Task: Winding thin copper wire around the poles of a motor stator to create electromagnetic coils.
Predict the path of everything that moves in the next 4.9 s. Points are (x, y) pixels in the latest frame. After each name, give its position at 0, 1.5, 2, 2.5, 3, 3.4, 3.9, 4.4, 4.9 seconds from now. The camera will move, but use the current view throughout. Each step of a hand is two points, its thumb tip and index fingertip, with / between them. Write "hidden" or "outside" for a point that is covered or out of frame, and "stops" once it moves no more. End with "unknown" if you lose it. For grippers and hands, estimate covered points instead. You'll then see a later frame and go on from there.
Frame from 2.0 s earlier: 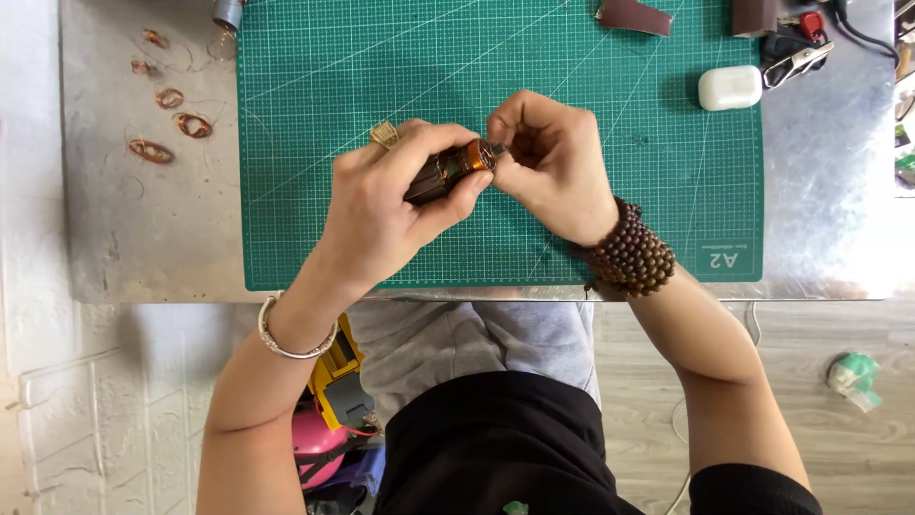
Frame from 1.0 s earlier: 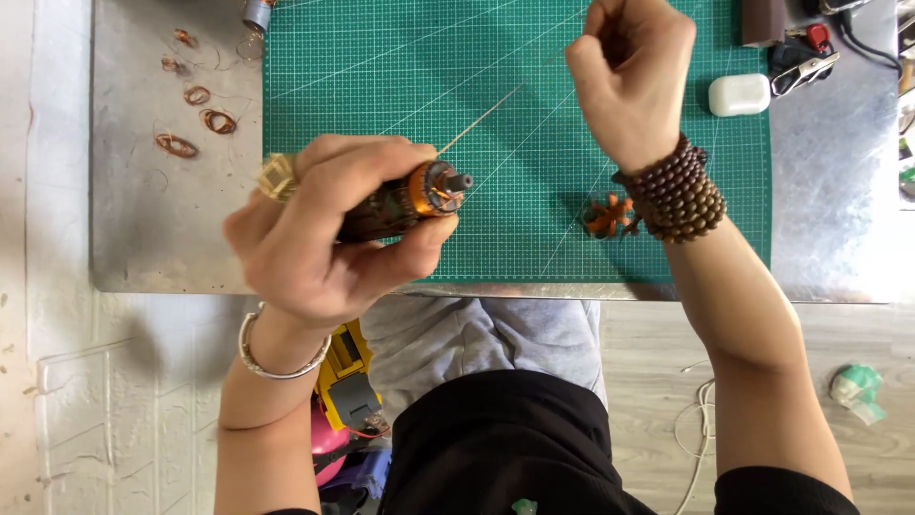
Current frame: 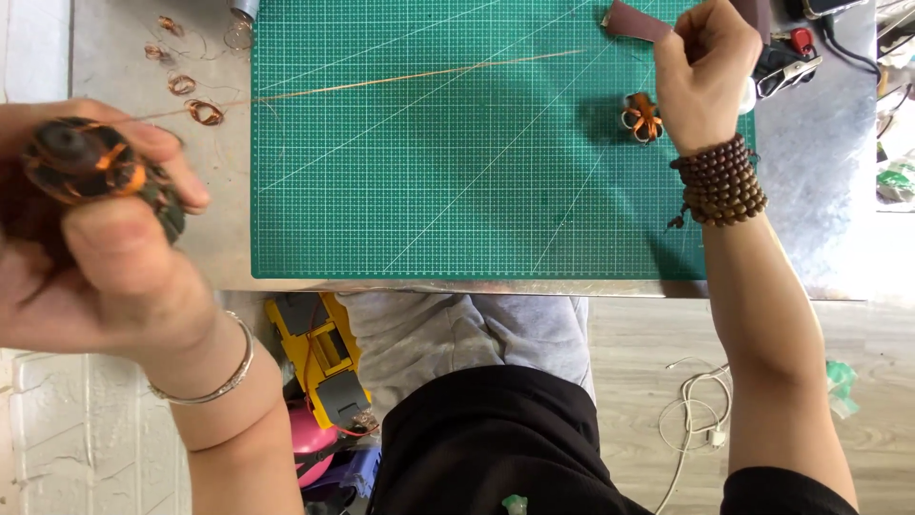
motor armature with copper windings: (103, 175) (474, 152) (467, 119) (489, 135) (518, 184) (526, 184) (508, 154) (527, 192) (518, 160)
thin copper wire strand: (393, 79) (518, 145) (514, 126) (506, 140) (523, 152) (530, 166) (521, 175) (532, 166) (529, 178)
flower-shaped spool of copper wire: (642, 119) (677, 98) stops
left hand: (102, 195)/(110, 142) (513, 151)/(487, 118) (498, 134)/(498, 99) (494, 150)/(488, 111) (524, 181)/(506, 160) (520, 179)/(516, 167) (505, 155)/(500, 131) (517, 184)/(516, 171) (510, 183)/(503, 138)
right hand: (674, 33)/(679, 56) (504, 155)/(487, 114) (525, 126)/(513, 127) (515, 145)/(518, 144) (530, 133)/(529, 142) (529, 154)/(525, 162) (532, 183)/(529, 182) (539, 149)/(540, 153) (532, 169)/(540, 192)

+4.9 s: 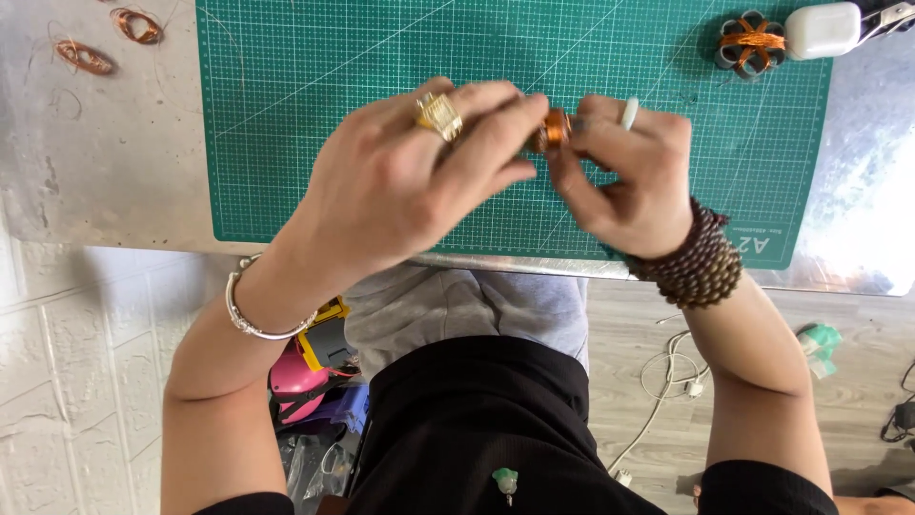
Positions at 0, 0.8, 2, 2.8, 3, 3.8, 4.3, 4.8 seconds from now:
motor armature with copper windings: (543, 133) (550, 185) (563, 182) (548, 153) (555, 170) (543, 135) (550, 177) (526, 160)
thin copper wire strand: (552, 150) (559, 134) (560, 137) (558, 142) (560, 132) (550, 144) (551, 134) (535, 121)
left hand: (529, 160)/(527, 104) (541, 180)/(541, 153) (556, 185)/(554, 152) (524, 132)/(538, 124) (536, 156)/(546, 138) (527, 127)/(534, 106) (539, 171)/(539, 143) (538, 170)/(529, 130)
right hand: (557, 139)/(564, 170) (574, 109)/(567, 116) (570, 113)/(562, 126) (564, 137)/(567, 136) (570, 111)/(567, 119) (560, 139)/(563, 144) (560, 110)/(555, 113) (541, 142)/(522, 143)

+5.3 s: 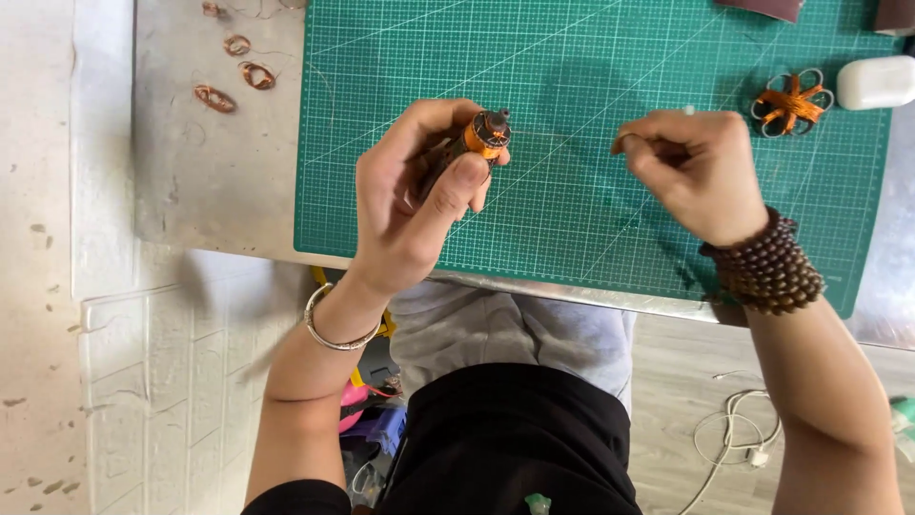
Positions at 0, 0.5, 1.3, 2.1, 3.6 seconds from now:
motor armature with copper windings: (467, 153) (445, 176) (548, 243) (564, 244) (561, 219)
thin copper wire strand: (565, 136) (566, 131) (557, 175) (584, 187) (633, 279)
left hand: (479, 163)/(490, 131) (438, 163)/(466, 140) (547, 216)/(596, 193) (564, 221)/(603, 217) (562, 226)/(575, 210)
right hand: (630, 138)/(612, 154) (695, 114)/(682, 128) (589, 224)/(583, 172) (600, 231)/(592, 188) (664, 291)/(649, 283)

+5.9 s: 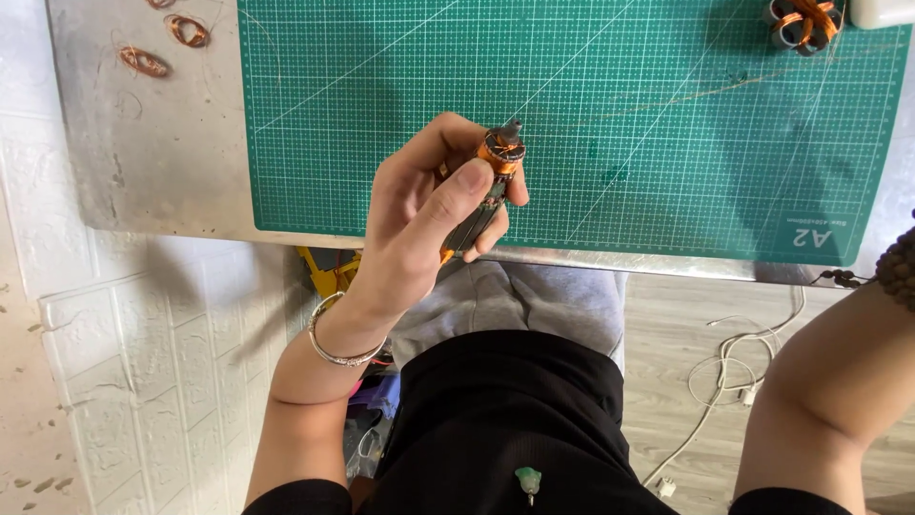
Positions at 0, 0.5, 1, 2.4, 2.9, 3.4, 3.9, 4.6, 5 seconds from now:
motor armature with copper windings: (483, 193) (462, 195) (482, 176) (499, 172) (530, 214) (529, 215) (493, 163) (543, 238) (560, 235)
thin copper wire strand: (701, 96) (695, 93) (678, 86) (533, 171) (549, 179) (559, 171) (544, 183) (561, 195) (556, 185)
left hand: (481, 169)/(498, 177) (457, 168)/(481, 168) (486, 171)/(504, 159) (524, 189)/(525, 136) (536, 229)/(528, 177) (538, 226)/(533, 185) (533, 195)/(520, 132) (547, 237)/(509, 220) (546, 231)/(545, 209)

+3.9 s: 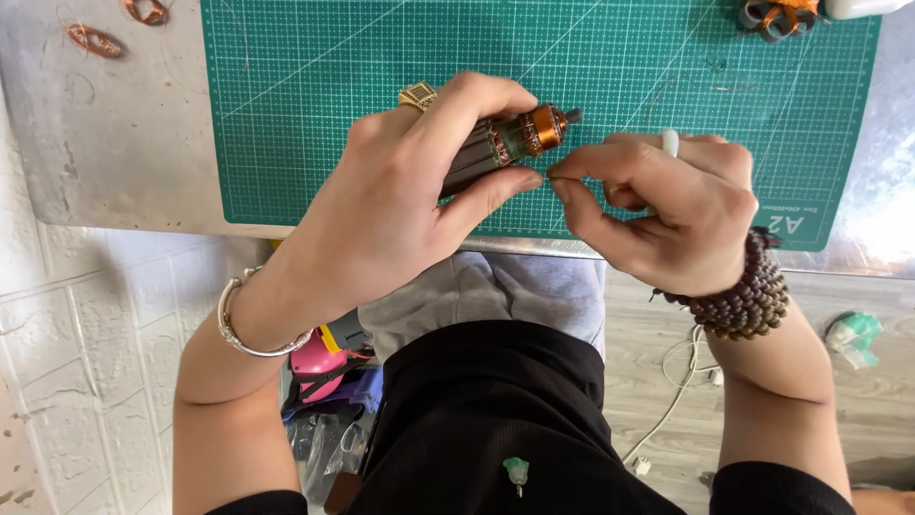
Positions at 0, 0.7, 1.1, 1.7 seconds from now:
motor armature with copper windings: (496, 146) (547, 224) (567, 221) (459, 154)
thin copper wire strand: (546, 167) (564, 180) (557, 170) (560, 107)
left hand: (538, 180)/(526, 112) (550, 224)/(512, 206) (551, 217)/(553, 194) (507, 161)/(487, 115)
right hand: (561, 169)/(567, 176) (577, 159)/(584, 160) (553, 175)/(565, 168) (568, 103)/(572, 110)

